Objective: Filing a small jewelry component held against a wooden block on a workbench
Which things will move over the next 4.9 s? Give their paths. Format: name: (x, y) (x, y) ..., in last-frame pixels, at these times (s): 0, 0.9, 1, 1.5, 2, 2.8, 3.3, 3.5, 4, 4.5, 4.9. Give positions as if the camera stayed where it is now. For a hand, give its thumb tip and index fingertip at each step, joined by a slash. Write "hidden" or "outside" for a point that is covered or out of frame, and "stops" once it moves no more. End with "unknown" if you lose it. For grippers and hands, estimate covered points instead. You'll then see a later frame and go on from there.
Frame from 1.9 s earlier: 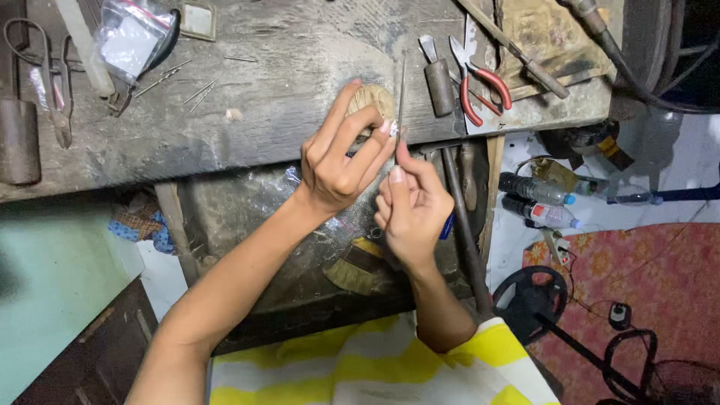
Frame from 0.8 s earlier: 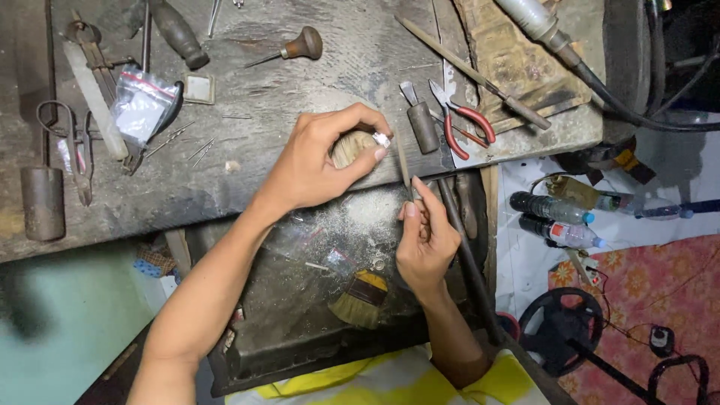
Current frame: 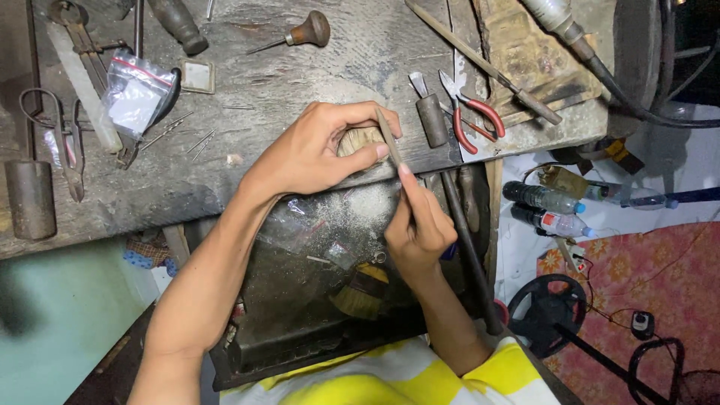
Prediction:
thin metal needle file: (395, 153) (400, 170) (394, 151) (386, 126) (407, 162) (412, 187) (412, 178) (415, 172) (407, 184) (406, 181) (403, 172)
small silver jewelry piece: hidden (384, 132) (390, 136) (388, 141) (385, 136) (399, 168) (393, 154) stops
left hand: (380, 149)/(397, 142) (378, 148)/(400, 131) (377, 149)/(400, 132) (379, 151)/(400, 132) (380, 151)/(399, 128) (403, 177)/(392, 179) (402, 170)/(401, 159) (396, 174)/(406, 155) (398, 166)/(408, 163) (394, 163)/(402, 165) (392, 165)/(400, 164)
right hand: (407, 183)/(402, 168) (409, 199)/(407, 180) (409, 178)/(401, 165) (405, 166)/(396, 150) (415, 187)/(411, 175) (415, 226)/(416, 199) (417, 219)/(419, 195) (429, 215)/(429, 193) (417, 222)/(416, 201) (416, 224)/(414, 203) (411, 217)/(411, 197)

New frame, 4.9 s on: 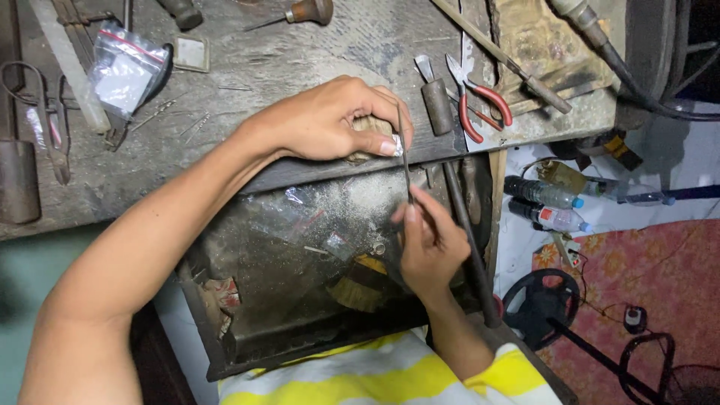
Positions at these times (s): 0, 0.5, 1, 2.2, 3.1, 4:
thin metal needle file: (405, 161) (403, 151) (402, 139) (432, 136) (423, 164) (391, 183)
small silver jewelry piece: (397, 145) (397, 144) (397, 145) (398, 146) (388, 162) (395, 148)
left hand: (394, 152)/(403, 153) (397, 150)/(403, 152) (395, 151)/(406, 150) (394, 165)/(405, 145) (397, 168)/(401, 142) (388, 150)/(383, 164)
right hand: (412, 208)/(413, 187) (401, 205)/(408, 180) (412, 193)/(411, 167) (445, 185)/(446, 154) (423, 223)/(430, 186) (377, 240)/(392, 202)

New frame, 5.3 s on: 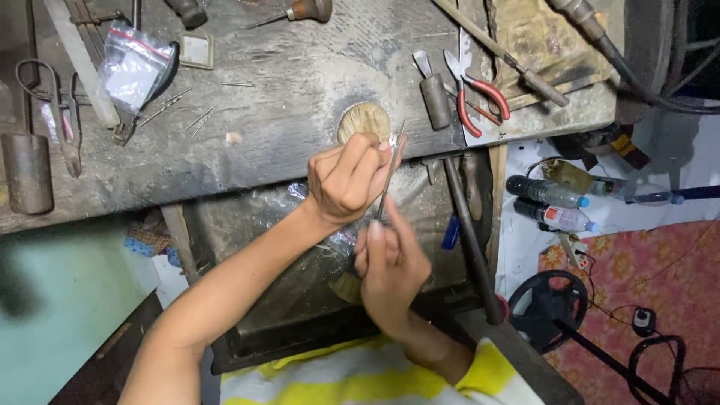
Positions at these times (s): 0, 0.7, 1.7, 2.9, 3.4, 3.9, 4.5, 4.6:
thin metal needle file: (389, 177) (390, 182) (400, 157) (406, 155) (413, 167) (395, 142) (397, 159) (400, 142)
left hand: (391, 156)/(383, 161) (390, 147)/(383, 161) (391, 140)/(381, 163) (390, 141)/(380, 161) (393, 141)/(380, 164) (391, 139)/(380, 164) stops
right hand: (377, 228)/(389, 197) (382, 234)/(393, 203) (414, 200)/(406, 173) (435, 183)/(420, 166) (438, 201)/(425, 180) (415, 189)/(406, 163) (395, 214)/(399, 182) (397, 199)/(401, 165)

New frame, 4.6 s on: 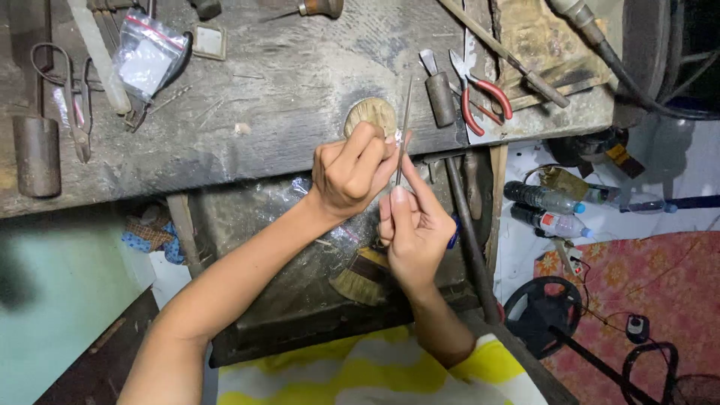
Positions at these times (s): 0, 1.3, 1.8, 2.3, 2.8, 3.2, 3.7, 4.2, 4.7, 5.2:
thin metal needle file: (403, 137) (402, 136) (403, 158) (402, 145) (404, 148) (434, 144) (412, 141) (407, 129) stops
small silver jewelry piece: (398, 136) (396, 136) (396, 136) (395, 139) (396, 137) (404, 130) (399, 107) stops
left hand: (393, 135)/(383, 159) (391, 136)/(382, 157) (391, 134)/(383, 159) (391, 132)/(383, 158) (393, 132)/(385, 156) (405, 126)/(402, 126) (392, 121)/(405, 98) (389, 104)/(410, 97) (393, 106)/(409, 100) (397, 109)/(408, 103)
right hand: (399, 192)/(404, 159) (400, 193)/(406, 161) (400, 209)/(405, 177) (413, 192)/(411, 162) (417, 173)/(408, 148) (440, 182)/(433, 162) (413, 184)/(410, 163) (408, 182)/(416, 152) (397, 188)/(405, 156) (389, 186)/(402, 155)

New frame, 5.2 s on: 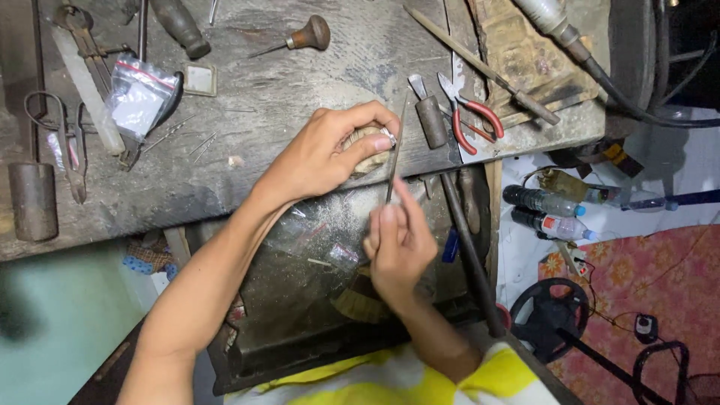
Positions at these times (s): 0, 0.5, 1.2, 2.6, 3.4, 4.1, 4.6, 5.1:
thin metal needle file: (396, 155) (398, 145) (398, 148) (398, 143) (375, 185) (386, 179) (399, 118) (400, 172)
right hand: (385, 212)/(397, 180) (387, 208)/(400, 172) (383, 205)/(399, 172) (367, 202)/(375, 177) (364, 219)/(365, 200) (372, 224)/(372, 209) (396, 182)/(392, 175) (401, 220)/(398, 212)

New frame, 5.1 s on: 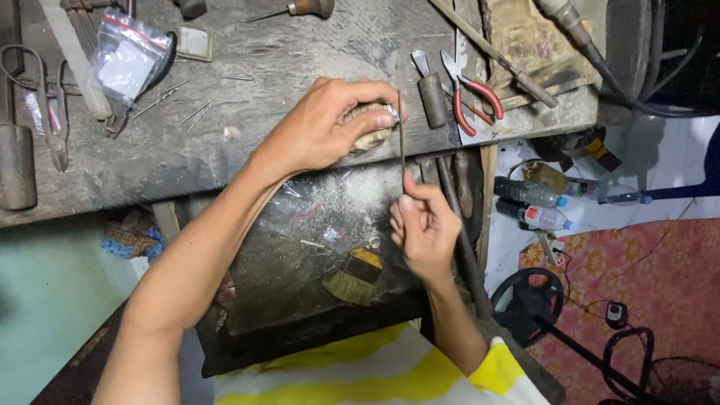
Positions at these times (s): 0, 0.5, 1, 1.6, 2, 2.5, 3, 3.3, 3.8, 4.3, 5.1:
thin metal needle file: (402, 152) (397, 104) (401, 125) (401, 98) (404, 83) (395, 155) (406, 90) (400, 115) (395, 139) (405, 104) (389, 142)
right hand: (402, 201)/(399, 193) (405, 167)/(398, 153) (403, 185)/(399, 171) (395, 162)/(395, 155) (396, 154)/(393, 144) (387, 205)/(385, 197) (392, 158)/(392, 148) (385, 170)/(383, 164) (379, 196)/(380, 180) (382, 163)/(383, 156) (364, 195)/(370, 181)

